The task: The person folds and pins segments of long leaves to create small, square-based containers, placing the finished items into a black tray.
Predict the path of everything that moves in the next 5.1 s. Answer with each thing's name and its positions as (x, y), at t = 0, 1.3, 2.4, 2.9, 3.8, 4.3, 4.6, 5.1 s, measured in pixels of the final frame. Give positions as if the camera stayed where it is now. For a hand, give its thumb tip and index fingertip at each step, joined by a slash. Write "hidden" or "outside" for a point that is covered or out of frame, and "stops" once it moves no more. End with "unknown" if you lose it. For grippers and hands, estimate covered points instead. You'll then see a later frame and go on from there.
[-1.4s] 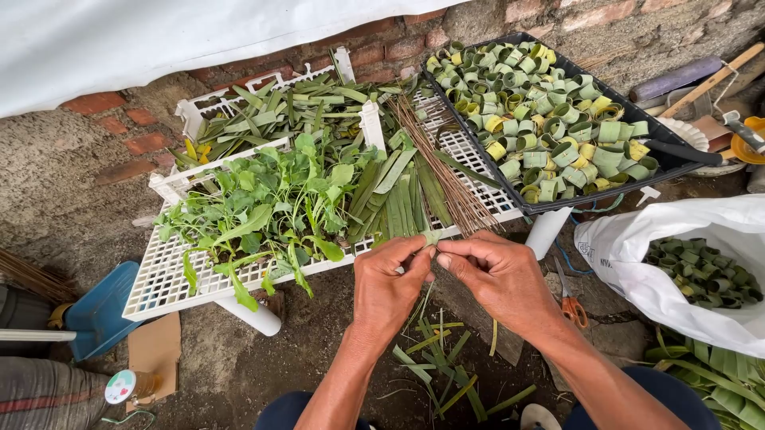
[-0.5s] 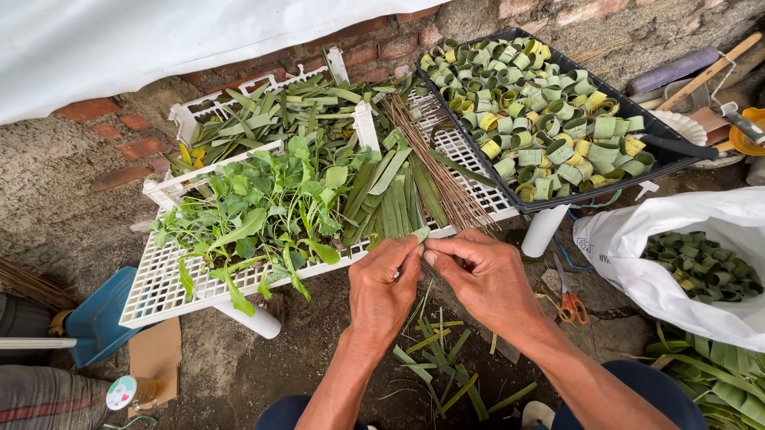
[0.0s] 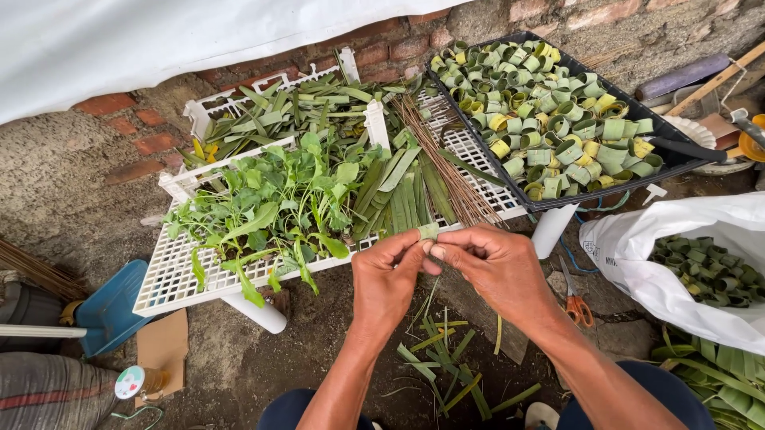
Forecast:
small rolled leaf ring: (428, 232) (444, 257) (457, 232) (466, 236) (455, 242) (445, 233) (432, 229) (443, 237)
thin brown pinning stick: (432, 295) (428, 308) (442, 295) (444, 302) (448, 313) (445, 299) (436, 300) (418, 316)
left hand: (424, 246)/(433, 229) (431, 270)/(449, 259) (462, 246)/(465, 230) (451, 253)/(467, 256) (443, 257)/(455, 261) (439, 244)/(449, 249) (425, 243)/(435, 236) (433, 249)/(443, 246)
right hand: (445, 251)/(435, 238) (456, 257)/(447, 261) (473, 245)/(464, 232) (477, 250)/(469, 245) (467, 259)/(458, 259) (456, 243)/(446, 241) (454, 241)/(441, 243) (459, 237)/(446, 237)

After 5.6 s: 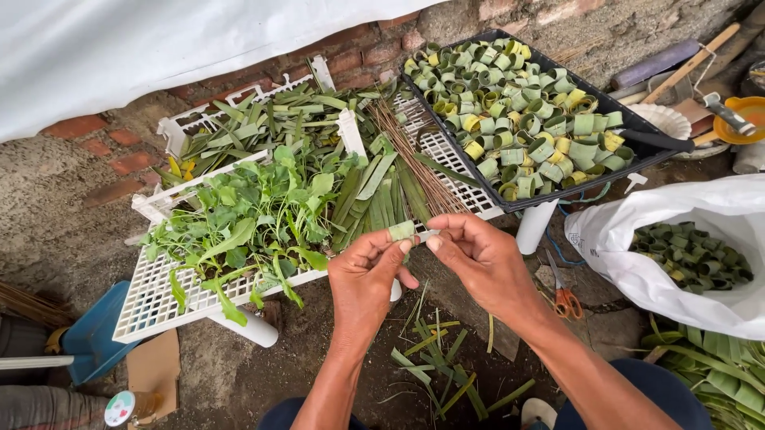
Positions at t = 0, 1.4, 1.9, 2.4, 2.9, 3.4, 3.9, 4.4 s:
small rolled leaf ring: (402, 231) (421, 237) (443, 269) hidden hidden hidden hidden hidden
left hand: (403, 244)/(407, 227) (425, 250)/(427, 240) (450, 284)/(456, 272) (463, 140)/(470, 144) (492, 47)/(494, 40) (365, 223)/(379, 220) (323, 268)/(337, 264) (313, 271)/(328, 271)
right hand: (435, 243)/(429, 224) (437, 255)/(434, 244) (461, 284)/(465, 279) (514, 221)/(494, 214) (548, 212)/(525, 196) (547, 218)/(517, 224) (403, 262)/(410, 248) (383, 241)/(409, 227)

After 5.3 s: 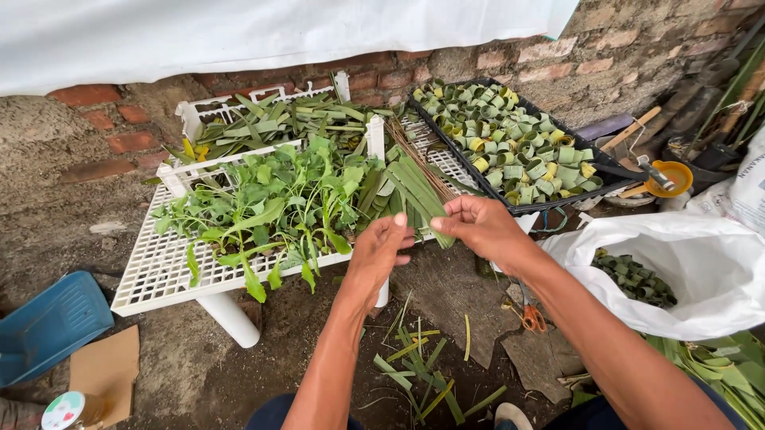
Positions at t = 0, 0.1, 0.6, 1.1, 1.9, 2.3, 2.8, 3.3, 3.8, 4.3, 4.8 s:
bunch of green leaf strips: (421, 197) (409, 206) (401, 214) (399, 220) (440, 237) (449, 248) (440, 245) (440, 257) (424, 240) (434, 253) (428, 244)
green leaf strip for a ring: hidden hidden hidden hidden (471, 244) (475, 241) (469, 258) (476, 243) (465, 257) stops
left hand: (403, 216)/(401, 224) (419, 198)/(412, 209) (395, 193)/(412, 183) (415, 222)/(418, 198) (459, 243)/(467, 251) (470, 248)/(487, 255) (475, 259)/(474, 262) (471, 276)/(465, 273) (452, 250)/(425, 209) (455, 254)/(466, 235) (461, 253)/(459, 240)
right hand: (437, 222)/(440, 221) (437, 248)/(439, 245) (480, 224)/(458, 229) (442, 269)/(433, 269) (484, 228)/(482, 221) (488, 226)/(491, 215) (478, 226)/(475, 219) (490, 220)/(487, 212) (472, 258)/(471, 243) (470, 253)/(466, 239) (472, 251)/(468, 241)

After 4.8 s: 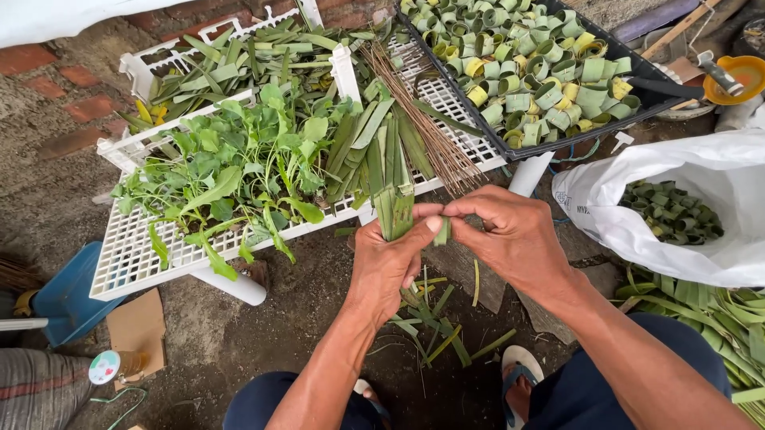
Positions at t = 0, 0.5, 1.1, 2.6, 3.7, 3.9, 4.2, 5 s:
bunch of green leaf strips: (394, 215) (400, 216) (384, 204) (399, 174) (434, 180) (443, 186) (440, 191) (408, 189)
green leaf strip for a ring: (441, 231) (441, 227) (434, 216) (444, 170) (452, 155) (453, 158) (452, 162) (456, 190)
left hand: (436, 224)/(436, 206) (452, 234)/(443, 228) (437, 218)/(432, 212) (445, 175)/(438, 162) (454, 173)/(453, 159) (452, 178)/(463, 177) (443, 197)/(454, 170) (451, 200)/(457, 192)
right hand: (450, 221)/(444, 209) (452, 219)/(448, 212) (477, 183)/(438, 195) (485, 173)/(472, 161) (467, 181)/(463, 160) (468, 186)/(462, 164) (468, 189)/(462, 165) (477, 202)/(467, 191)

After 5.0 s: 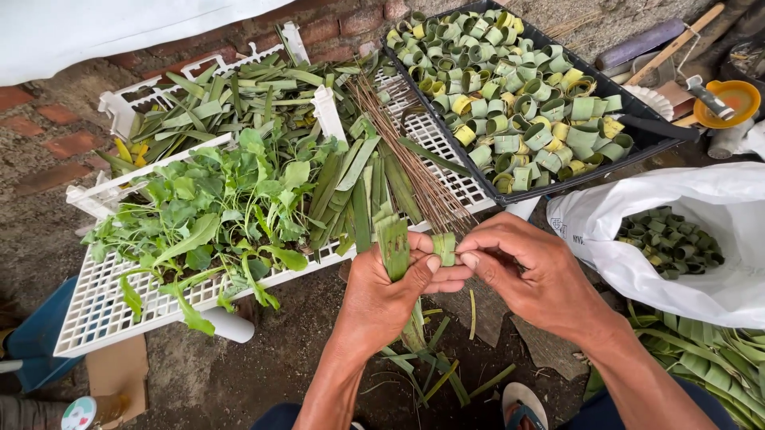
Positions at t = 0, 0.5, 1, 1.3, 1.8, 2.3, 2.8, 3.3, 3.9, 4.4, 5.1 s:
bunch of green leaf strips: (393, 247) (402, 249) (406, 250) (402, 251) (399, 250) (395, 247) (396, 247) (394, 244) (393, 241) (390, 242) (439, 252)
green leaf strip for a ring: (445, 248) (448, 255) (447, 256) (446, 259) (442, 259) (441, 256) (439, 259) (441, 257) (436, 255) (434, 259) (443, 231)
left hand: (439, 260)/(446, 249) (440, 266)/(445, 258) (437, 269)/(443, 257) (432, 268)/(438, 265) (433, 266)/(437, 270) (434, 267)/(436, 267) (429, 269)/(435, 266) (434, 265)/(440, 269) (432, 265)/(436, 266) (426, 265)/(432, 263) (432, 251)/(437, 242)
right hand: (467, 263)/(456, 250) (466, 264)/(453, 255) (467, 260)/(453, 257) (464, 263)/(449, 260) (466, 262)/(445, 256) (462, 260)/(444, 254) (456, 263)/(443, 259) (465, 261)/(445, 253) (463, 257)/(442, 249) (461, 268)/(442, 251) (448, 256)/(444, 244)

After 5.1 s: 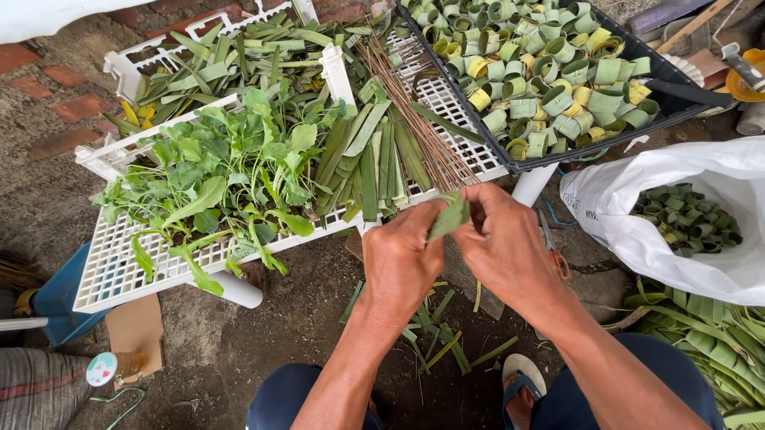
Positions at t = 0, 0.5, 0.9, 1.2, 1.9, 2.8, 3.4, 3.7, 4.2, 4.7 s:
bunch of green leaf strips: (447, 220) (439, 224) (454, 260) (394, 237) (466, 73) (397, 213) (413, 273) (410, 288) (432, 319) (414, 295)
green leaf strip for a ring: (452, 198) (436, 200) (444, 212) (428, 210) hidden hidden hidden hidden hidden hidden
green leaf strip: hidden hidden hidden hidden hidden hidden (446, 250) (441, 269) (478, 310) (459, 295)
left hand: (440, 218)/(446, 209) (427, 221)/(440, 214) (448, 232)/(454, 226) (419, 230)/(424, 238) (500, 96)/(493, 90) (394, 195)/(405, 169) (447, 274)/(449, 271) (421, 271)/(438, 273) (487, 311)/(468, 311) (463, 297)/(461, 304)
right hand: (456, 223)/(452, 211) (453, 221)/(448, 214) (458, 234)/(448, 235) (489, 200)/(472, 200) (514, 260)/(504, 248) (475, 291)/(464, 299) (470, 263)/(463, 225) (478, 239)/(477, 224) (483, 249)/(474, 239) (467, 259)/(463, 228)

